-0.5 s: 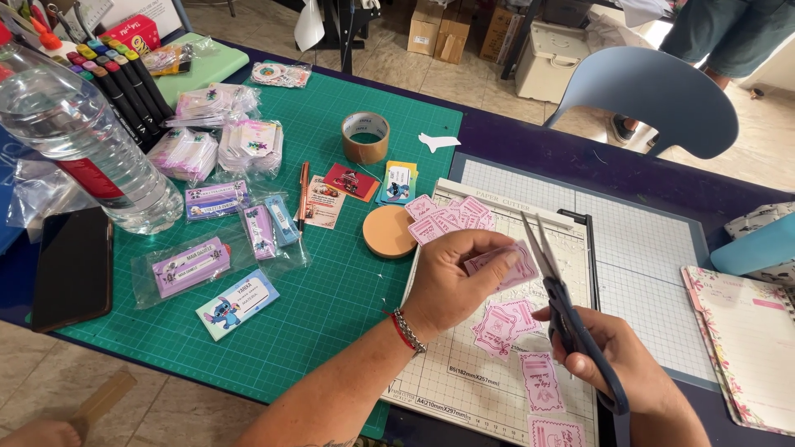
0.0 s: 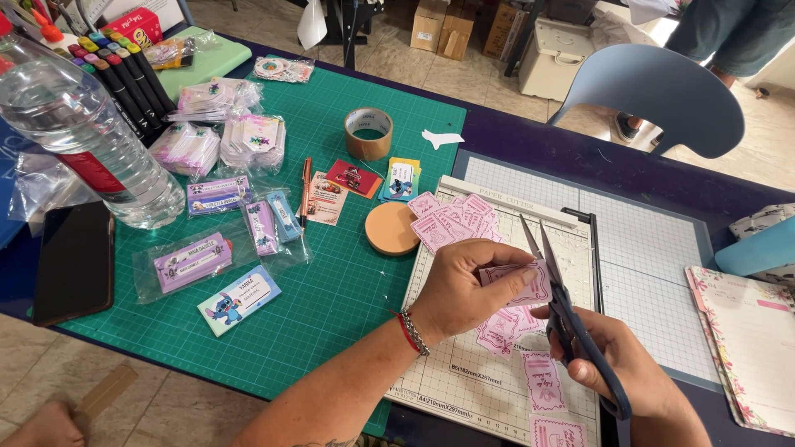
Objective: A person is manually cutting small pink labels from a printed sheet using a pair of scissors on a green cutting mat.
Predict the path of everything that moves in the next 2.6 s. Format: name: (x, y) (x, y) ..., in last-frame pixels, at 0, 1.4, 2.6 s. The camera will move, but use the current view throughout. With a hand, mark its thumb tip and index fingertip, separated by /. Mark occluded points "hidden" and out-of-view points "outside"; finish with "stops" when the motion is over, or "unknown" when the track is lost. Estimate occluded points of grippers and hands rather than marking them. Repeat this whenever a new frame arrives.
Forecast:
small pink printed label: (517, 283) (520, 264) (507, 240)
left hand: (533, 275)/(532, 265) (524, 271)/(506, 237) (507, 246)/(499, 216)

